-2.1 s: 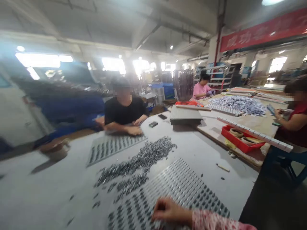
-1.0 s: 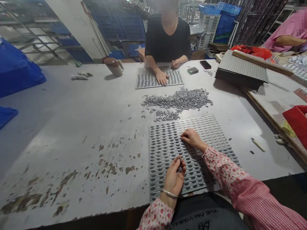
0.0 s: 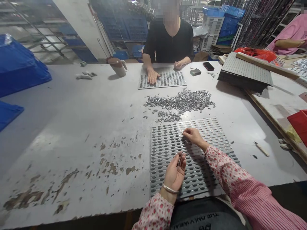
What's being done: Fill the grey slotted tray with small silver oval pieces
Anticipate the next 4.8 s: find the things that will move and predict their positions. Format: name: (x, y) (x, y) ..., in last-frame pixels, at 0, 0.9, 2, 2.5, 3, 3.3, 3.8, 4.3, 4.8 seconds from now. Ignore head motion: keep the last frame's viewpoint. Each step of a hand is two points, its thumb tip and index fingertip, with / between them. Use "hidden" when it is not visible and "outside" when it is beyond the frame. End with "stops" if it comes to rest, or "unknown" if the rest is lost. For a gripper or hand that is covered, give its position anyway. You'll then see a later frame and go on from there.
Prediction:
handful of small silver oval pieces: (180, 161) (178, 158) (180, 154) (177, 163) (178, 159) (178, 160) (180, 163) (180, 163) (176, 155)
left hand: (179, 156)/(181, 153) (178, 152)/(179, 150) (178, 152)/(178, 150) (175, 154)/(179, 154) (177, 153)/(179, 151) (177, 152)/(180, 150) (179, 160)/(179, 156) (180, 160)/(179, 156) (171, 150)/(176, 146)
right hand: (184, 133)/(184, 134) (181, 145)/(182, 145) (182, 147)/(180, 147) (183, 130)/(182, 130) (181, 141)/(180, 140) (180, 144)/(178, 144) (183, 129)/(182, 129) (183, 130)/(183, 130) (178, 139)/(178, 138)

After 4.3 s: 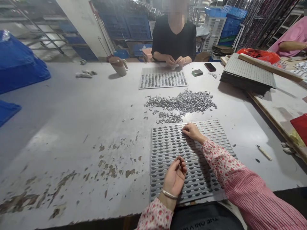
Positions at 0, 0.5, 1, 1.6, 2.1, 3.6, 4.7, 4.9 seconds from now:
handful of small silver oval pieces: (180, 165) (176, 156) (177, 158) (178, 162) (174, 162) hidden (176, 159) (175, 163)
left hand: (180, 161)/(179, 158) (171, 151)/(176, 147) (173, 154)/(176, 149) (175, 160)/(177, 157) (173, 159)/(174, 155) unknown
right hand: (183, 131)/(183, 131) (178, 140)/(178, 139) (182, 133)/(181, 134) (184, 128)/(182, 128) (182, 128)/(181, 129) (179, 133)/(180, 134) (185, 127)/(185, 127) (185, 126)/(183, 127)

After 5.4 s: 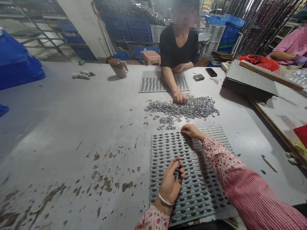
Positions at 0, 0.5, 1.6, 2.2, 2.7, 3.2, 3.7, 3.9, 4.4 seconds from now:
handful of small silver oval pieces: (177, 173) (179, 174) (187, 188) (187, 195) (186, 190) (188, 190) (187, 188) (187, 188) (187, 193)
left hand: (178, 162)/(179, 159) (179, 163)/(180, 161) (191, 177)/(189, 174) (189, 182)/(190, 181) (186, 175)/(189, 170) (187, 178)/(189, 172) (186, 176)/(188, 171) (187, 176)/(188, 172) (191, 179)/(191, 175)
right hand: (184, 131)/(182, 132) (181, 130)/(181, 130) (195, 173)/(193, 172) (192, 161)/(192, 162) (191, 183)/(188, 178) (191, 179)/(191, 179) (191, 180)/(189, 176) (192, 176)/(192, 177) (193, 158)/(194, 159)

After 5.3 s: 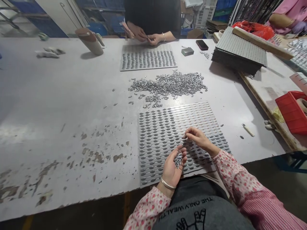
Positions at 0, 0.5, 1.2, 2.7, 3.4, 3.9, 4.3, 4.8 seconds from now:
handful of small silver oval pieces: (178, 159) (179, 162) (179, 164) (180, 164) (189, 156) (186, 153) (184, 152) (178, 166)
left hand: (179, 150)/(181, 147) (179, 152)/(182, 150) (179, 150)/(183, 152) (181, 152)/(181, 149) (187, 143)/(189, 146) unknown
right hand: (185, 137)/(184, 137) (181, 134)/(182, 134) (182, 152)/(182, 151) (186, 148)/(185, 148) (192, 131)/(192, 133) unknown

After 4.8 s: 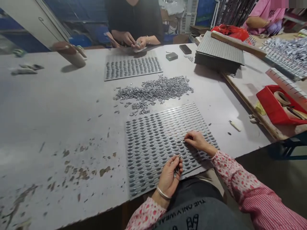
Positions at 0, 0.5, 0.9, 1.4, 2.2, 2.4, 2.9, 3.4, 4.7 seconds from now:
handful of small silver oval pieces: (176, 171) (178, 169) (179, 166) (179, 164) (177, 164) (176, 165) (178, 167) (176, 167) (177, 163)
right hand: (186, 140)/(186, 140) (186, 138)/(186, 139) (182, 152)/(181, 150) (181, 137)/(182, 139) (182, 148)/(181, 148) (188, 134)/(186, 134) (186, 135)/(186, 136) (185, 135)/(186, 135) (180, 135)/(180, 136)

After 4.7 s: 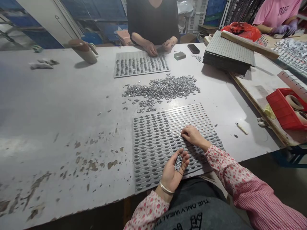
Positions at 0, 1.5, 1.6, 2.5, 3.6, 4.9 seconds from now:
right hand: (183, 134)/(183, 135) (176, 137)/(175, 136) (180, 135)/(180, 131) (183, 138)/(182, 138) (188, 137)/(189, 138) (192, 136)/(192, 137)

